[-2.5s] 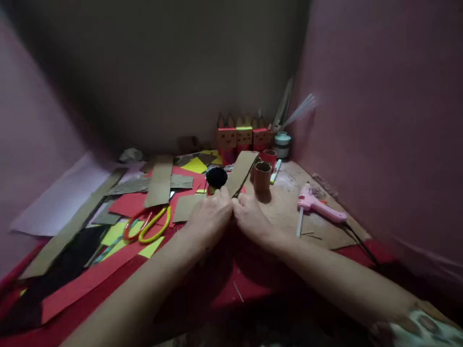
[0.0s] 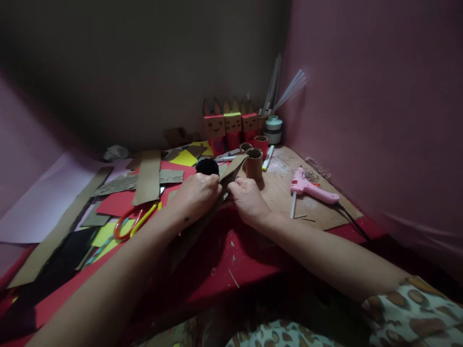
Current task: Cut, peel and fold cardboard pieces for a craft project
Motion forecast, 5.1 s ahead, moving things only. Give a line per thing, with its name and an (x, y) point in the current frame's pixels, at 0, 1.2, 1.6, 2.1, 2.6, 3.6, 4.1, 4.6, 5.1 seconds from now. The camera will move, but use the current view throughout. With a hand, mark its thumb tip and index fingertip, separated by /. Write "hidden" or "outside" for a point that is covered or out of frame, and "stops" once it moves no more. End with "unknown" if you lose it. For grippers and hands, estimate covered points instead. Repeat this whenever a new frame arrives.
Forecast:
corrugated cardboard strip: (223, 195) (229, 189) (229, 189) (227, 201) (233, 192) (225, 195) (230, 194) (223, 199) (218, 210)
thin cardboard liner strip: (225, 178) (225, 175) (230, 173) (230, 174) (232, 178) (225, 181) (227, 179) (225, 182) (220, 188)
left hand: (215, 185)/(213, 192) (219, 186)/(218, 189) (223, 182)/(221, 184) (222, 185)/(222, 189) (223, 188)/(221, 190) (216, 184)/(215, 186) (215, 192)/(216, 195) (212, 197)/(210, 199) (206, 196)/(206, 198)

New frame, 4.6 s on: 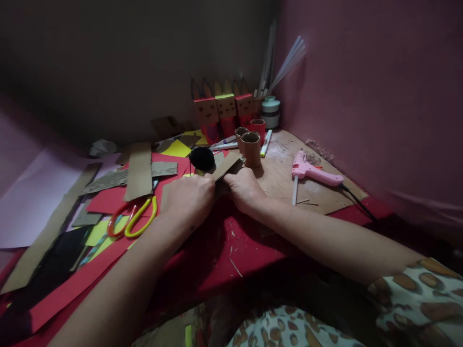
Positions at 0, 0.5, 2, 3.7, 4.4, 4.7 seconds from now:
corrugated cardboard strip: (220, 188) (215, 201) (224, 194) (225, 189) (222, 195) (216, 197)
thin cardboard liner strip: (221, 171) (215, 178) (224, 169) (227, 167) (225, 172) (213, 179)
left hand: (208, 187)/(206, 189) (201, 187)/(202, 189) (209, 181)/(209, 185) (215, 171)/(215, 172) (211, 174)/(211, 175) (204, 178)/(204, 183)
right hand: (219, 178)/(219, 176) (215, 184)/(215, 182) (222, 176)/(220, 174) (225, 169)/(227, 170) (217, 179)/(218, 178) (221, 178)/(222, 171)

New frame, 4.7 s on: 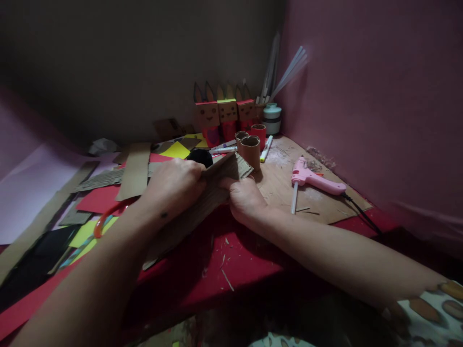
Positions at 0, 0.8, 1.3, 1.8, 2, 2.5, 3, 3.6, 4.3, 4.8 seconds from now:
corrugated cardboard strip: (212, 200) (209, 205) (210, 206) (208, 191) (213, 192) (228, 171) (219, 152) (183, 182) (179, 202) (194, 145)
thin cardboard liner strip: (211, 181) (174, 171) (124, 187) (102, 194) stops
left hand: (200, 180)/(201, 186) (186, 180)/(190, 174) (144, 173)/(143, 164) (201, 198)/(204, 198) (208, 218)/(218, 213) (205, 227)/(208, 228) (171, 177)/(178, 175) (164, 176)/(159, 175) unknown
right hand: (219, 181)/(220, 174) (211, 178)/(210, 168) (210, 177)/(212, 168) (205, 167)/(206, 161) (215, 153)/(210, 152) (241, 128)/(233, 131) (254, 128)/(258, 122) (202, 183)/(194, 157) (186, 232)/(165, 211) (234, 138)/(198, 160)

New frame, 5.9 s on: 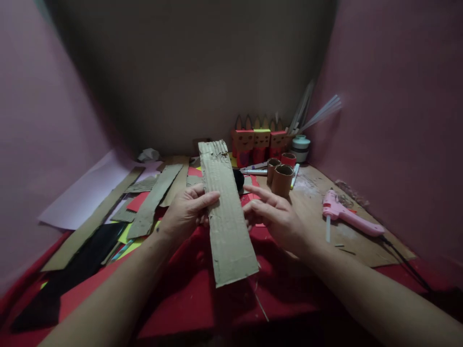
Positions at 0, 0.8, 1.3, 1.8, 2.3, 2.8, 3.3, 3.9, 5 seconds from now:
corrugated cardboard strip: (226, 210) (246, 184) (250, 185) (247, 186) (245, 189) (250, 180) (242, 183) (206, 166) (220, 160)
left hand: (223, 195)/(220, 197) (239, 216)/(237, 201) (231, 210)/(236, 205) (240, 221)/(241, 214) (237, 218)/(241, 217) (236, 219)/(245, 216) (232, 214)/(243, 210) (202, 194)/(218, 186) (221, 196)/(211, 188)
right hand: (245, 209)/(236, 192) (246, 207)/(241, 198) (248, 203)/(245, 199) (247, 203)/(244, 200) (246, 213)/(242, 199) (247, 211)/(245, 192) (242, 212)/(238, 199) (233, 231)/(231, 224) (241, 219)/(237, 206)

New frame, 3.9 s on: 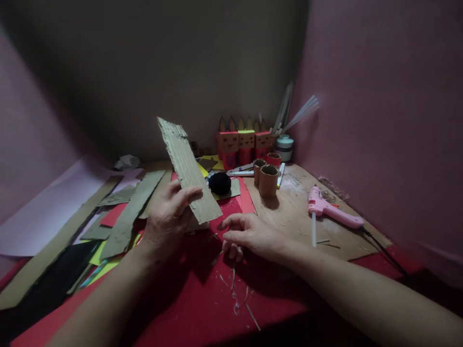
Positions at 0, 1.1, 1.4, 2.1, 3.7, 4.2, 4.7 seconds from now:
corrugated cardboard strip: (188, 172) (202, 165) (191, 176) (188, 94) (202, 103) (211, 137) (223, 171)
left hand: (185, 202)/(202, 192) (205, 203)/(195, 194) (220, 214)/(219, 223) (207, 143)/(207, 148) (212, 146)/(208, 145) (215, 178)/(213, 173) (228, 211)/(227, 204)
right hand: (220, 238)/(219, 231) (228, 225)/(224, 211) (224, 230)/(221, 221) (222, 241)/(212, 241) (222, 245)/(208, 243) (242, 190)/(242, 182) (238, 199)/(239, 205)

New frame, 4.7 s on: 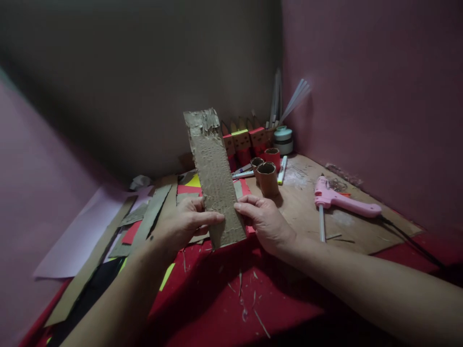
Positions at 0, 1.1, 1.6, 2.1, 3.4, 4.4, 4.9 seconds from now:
corrugated cardboard strip: (214, 179) (213, 184) (212, 184) (207, 176) (213, 179) (213, 196) (225, 188)
left hand: (225, 219)/(225, 211) (226, 217)/(224, 202) (228, 219)/(224, 206) (229, 219)/(227, 208) (219, 208)/(221, 210) (222, 214)/(220, 222) (232, 223)/(233, 237)
right hand: (233, 206)/(236, 210) (232, 214)/(236, 213) (233, 216)/(236, 214) (236, 215)/(236, 207) (228, 214)/(223, 213) (219, 218)/(223, 219) (230, 201)/(233, 205)

